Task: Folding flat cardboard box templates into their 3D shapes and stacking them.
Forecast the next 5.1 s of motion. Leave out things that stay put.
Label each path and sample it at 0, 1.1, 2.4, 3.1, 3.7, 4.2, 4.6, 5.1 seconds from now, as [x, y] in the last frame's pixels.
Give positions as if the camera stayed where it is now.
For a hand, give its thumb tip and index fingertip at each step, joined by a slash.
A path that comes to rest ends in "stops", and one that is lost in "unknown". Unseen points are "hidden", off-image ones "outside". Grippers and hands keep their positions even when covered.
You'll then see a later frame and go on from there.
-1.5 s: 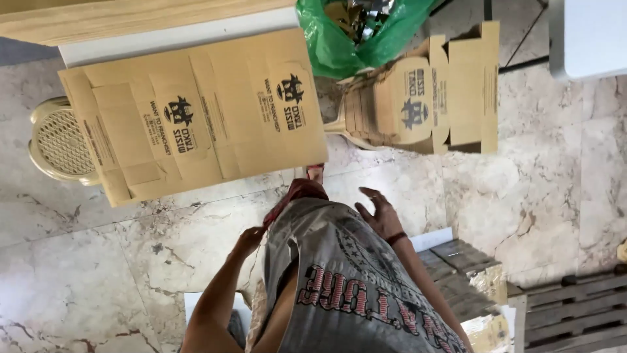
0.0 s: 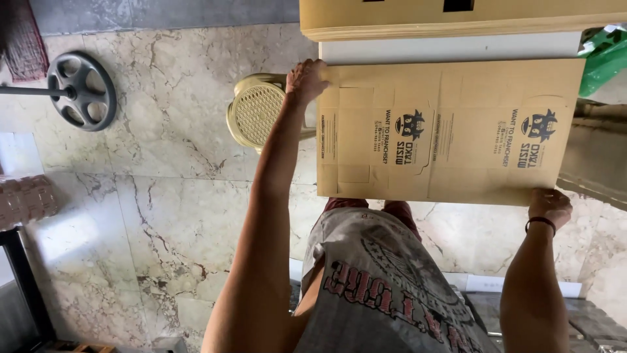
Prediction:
printed die-cut cardboard sheet: [446, 131] [441, 126] [432, 126] [457, 139] [466, 145] [458, 143] [459, 136] [472, 153]
left hand: [330, 85]/[324, 68] [327, 77]/[324, 65] [326, 135]/[318, 125] [345, 160]/[340, 155] [313, 166]/[316, 157] [373, 175]/[379, 172] [387, 192]/[400, 184] [393, 205]/[398, 205]
right hand: [545, 195]/[547, 190] [545, 186]/[539, 194] [470, 257]/[474, 247] [437, 196]/[416, 201] [453, 191]/[441, 192] [463, 198]/[442, 202] [526, 188]/[522, 182] [530, 215]/[529, 215]

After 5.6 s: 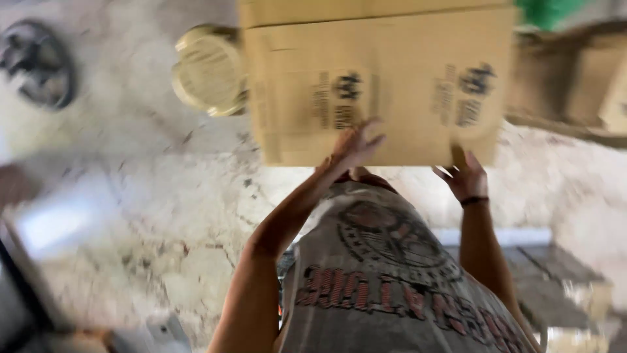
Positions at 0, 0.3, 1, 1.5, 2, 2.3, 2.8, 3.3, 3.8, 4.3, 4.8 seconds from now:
printed die-cut cardboard sheet: [377, 90] [365, 81] [386, 73] [378, 76] [376, 77] [385, 78] [394, 87] [400, 90] stops
left hand: [386, 137]/[381, 121] [457, 123]/[448, 66] [440, 115]/[456, 64] [434, 108]/[472, 81] [434, 107]/[465, 87] [379, 122]/[430, 105] [381, 126]/[432, 106] [382, 130]/[429, 120] [403, 130]/[445, 111] [432, 139]/[461, 92] [429, 127]/[465, 91]
right hand: [469, 154]/[460, 148] [481, 139]/[470, 135] [484, 114]/[480, 122] [481, 29]/[498, 47] [537, 119]/[541, 120] [373, 147]/[363, 153] [370, 152]/[368, 161] [388, 145]/[388, 168] [423, 145]/[410, 150] [427, 134]/[411, 142] [439, 136]/[427, 135]

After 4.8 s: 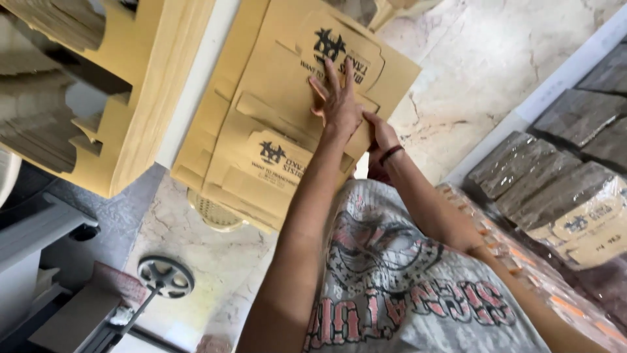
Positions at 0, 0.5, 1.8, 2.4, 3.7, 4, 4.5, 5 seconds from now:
printed die-cut cardboard sheet: [304, 116] [301, 107] [298, 133] [297, 144] [300, 135] [302, 130] [303, 136] [309, 126]
left hand: [357, 104]/[347, 55] [356, 101]/[349, 58] [288, 203]/[280, 173] [295, 204]/[298, 175] [324, 185]/[296, 149] [318, 182]/[300, 149] [319, 179]/[303, 148] [276, 82]/[245, 60]
right hand: [364, 108]/[361, 113] [360, 118]/[362, 130] [307, 234]/[313, 224] [300, 247]/[304, 257] [321, 195]/[321, 194] [324, 192]/[327, 191] [322, 207]/[324, 215] [303, 209]/[311, 201]

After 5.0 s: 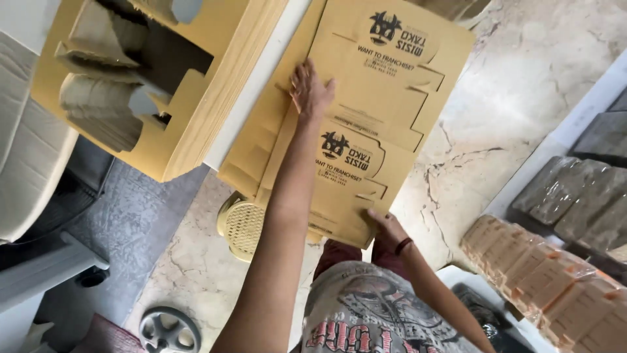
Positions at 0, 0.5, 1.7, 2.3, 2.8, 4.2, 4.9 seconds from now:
printed die-cut cardboard sheet: [364, 114] [382, 135] [345, 121] [354, 110] [357, 108] [355, 103] [356, 99]
left hand: [331, 75]/[303, 53] [390, 81]/[380, 68] [388, 203]/[385, 208] [425, 69]/[421, 51] [430, 74]/[424, 40] [435, 81]/[441, 41] [448, 66]/[425, 31]
right hand: [359, 202]/[362, 200] [385, 229]/[391, 225] [444, 13]/outside [472, 58]/[469, 55] [463, 68]/[466, 64] [464, 65]/[466, 59] [481, 73]/[485, 84]

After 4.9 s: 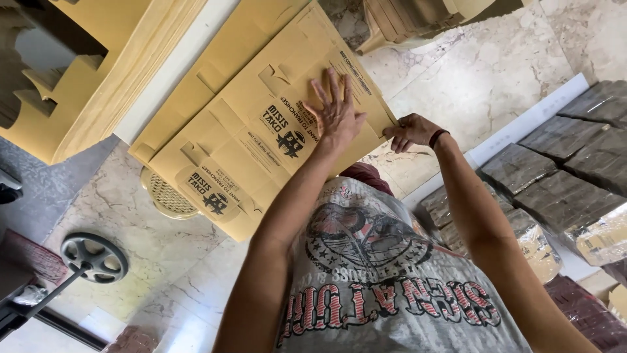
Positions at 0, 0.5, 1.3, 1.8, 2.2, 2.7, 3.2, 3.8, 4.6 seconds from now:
printed die-cut cardboard sheet: [274, 124] [265, 128] [284, 132] [284, 126] [286, 123] [281, 121] [282, 120] [280, 116] [268, 131]
left hand: [363, 114]/[349, 75] [377, 114]/[335, 73] [322, 137]/[341, 102] [312, 135]/[331, 97] [300, 135]/[334, 98] [287, 123]/[334, 111] [283, 119]/[333, 110] [312, 122]/[328, 103] [377, 131]/[364, 134]
right hand: [385, 131]/[388, 138] [376, 144]/[385, 151] [336, 152]/[335, 152] [331, 145]/[333, 154] [334, 145]/[336, 151] [322, 136]/[329, 147] [329, 145]/[329, 152] [388, 95]/[397, 91] [376, 89]/[381, 91]

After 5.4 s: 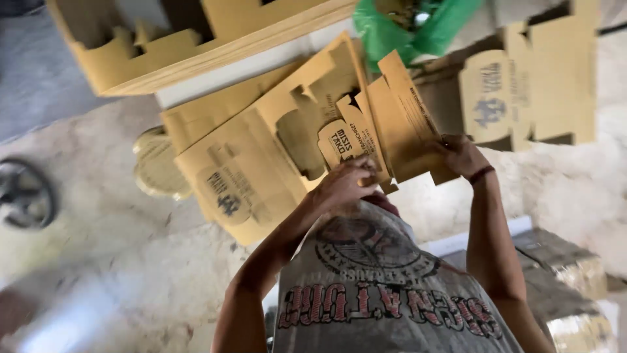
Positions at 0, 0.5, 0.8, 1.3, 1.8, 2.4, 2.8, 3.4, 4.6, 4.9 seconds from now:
printed die-cut cardboard sheet: [279, 147] [279, 151] [279, 151] [279, 151] [279, 151] [279, 151] [279, 151] [295, 146] [304, 145] [294, 150]
flat cardboard box template: [394, 129] [581, 140] outside outside [588, 53] [562, 74] [537, 82] [492, 109] hidden hidden
left hand: [384, 190]/[372, 187] [444, 147]/[435, 132] [479, 146]/[475, 142] [491, 130]/[492, 105] [479, 111]/[460, 91] [482, 82]/[478, 53] [467, 87]/[453, 57] [246, 239]/[245, 233] [291, 185]/[260, 150] [280, 181]/[258, 152]
right hand: [433, 154]/[438, 157] [614, 179]/outside outside outside [621, 105]/[622, 109] [560, 145]/[588, 115] [566, 142]/[580, 133] [348, 181]/[346, 193] [291, 194]/[294, 188] [312, 187]/[316, 194]

